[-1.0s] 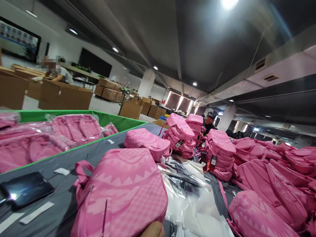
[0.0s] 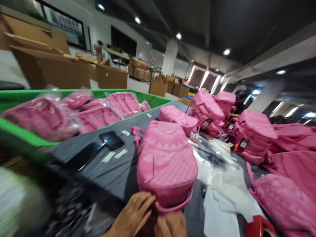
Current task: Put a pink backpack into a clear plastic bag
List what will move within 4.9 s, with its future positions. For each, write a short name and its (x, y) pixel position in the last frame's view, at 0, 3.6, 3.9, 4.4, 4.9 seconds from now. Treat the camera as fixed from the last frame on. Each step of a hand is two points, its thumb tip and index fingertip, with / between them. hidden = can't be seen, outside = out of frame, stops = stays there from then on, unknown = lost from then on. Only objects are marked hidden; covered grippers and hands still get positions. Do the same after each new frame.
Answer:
pink patterned backpack: (165, 163) (148, 164) (148, 161) stops
left hand: (143, 206)/(152, 193) (92, 183)/(96, 190) (130, 231)/(130, 218) unknown
right hand: (156, 212)/(154, 204) (169, 211)/(169, 199) (135, 233)/(144, 213) (215, 224)/(216, 222) (220, 223)/(218, 229)

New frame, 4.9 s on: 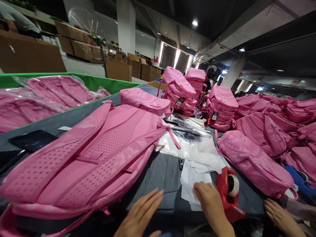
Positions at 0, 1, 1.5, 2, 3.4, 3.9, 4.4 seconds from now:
white tissue paper sheet: (195, 184) hidden hidden (113, 213) (118, 201) (125, 200) (123, 198)
left hand: (152, 220)/(162, 199) (109, 229)/(106, 214) (94, 226)/outside (134, 234)/(135, 230) (88, 218)/(100, 209) (98, 208)/(102, 206) (92, 215)/(100, 227)

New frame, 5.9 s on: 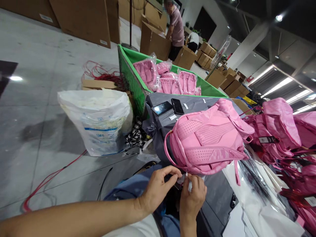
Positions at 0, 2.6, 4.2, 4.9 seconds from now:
pink patterned backpack: (206, 140) (206, 140) (206, 139) (207, 148)
white tissue paper sheet: (185, 182) (187, 210) (186, 180) hidden
left hand: (182, 176)/(185, 175) (193, 184)/(185, 182) (189, 175)/(185, 170) unknown
right hand: (188, 176)/(187, 176) outside (189, 177)/(187, 177) (190, 182)/(186, 188)

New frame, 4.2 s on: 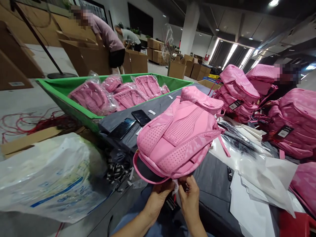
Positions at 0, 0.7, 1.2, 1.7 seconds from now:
pink patterned backpack: (177, 137) (180, 145) (188, 137) (184, 135)
right hand: (178, 182)/(177, 182) (180, 188)/(180, 195) unknown

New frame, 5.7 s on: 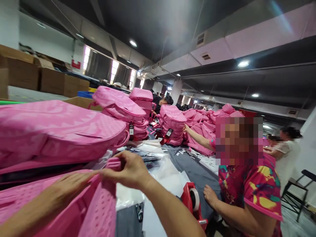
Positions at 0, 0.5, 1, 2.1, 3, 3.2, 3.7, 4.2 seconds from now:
pink patterned backpack: (64, 211) outside outside outside outside (50, 218) outside outside
left hand: (86, 182)/(94, 178) outside unknown
right hand: (92, 178)/(108, 166) (30, 182)/(56, 176) (49, 183)/(66, 166) (73, 228)/(74, 211) outside/(59, 228) outside unknown

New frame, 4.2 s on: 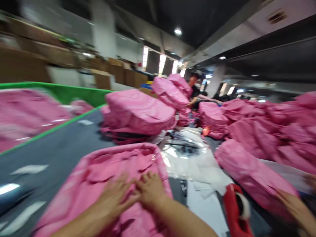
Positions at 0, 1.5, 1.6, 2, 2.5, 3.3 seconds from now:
pink patterned backpack: (111, 194) (121, 208) (126, 204) (128, 198) (119, 192) (118, 196)
left hand: (131, 207)/(139, 188) (125, 213)/(136, 201) (130, 196)/(135, 182) (140, 199)/(137, 178) (139, 180)/(141, 164) (133, 184)/(140, 169)
right hand: (130, 196)/(132, 183) (131, 199)/(126, 205) (133, 204)/(127, 212) (157, 158)/(152, 152) (154, 154)/(153, 150) (174, 160)/(177, 161)

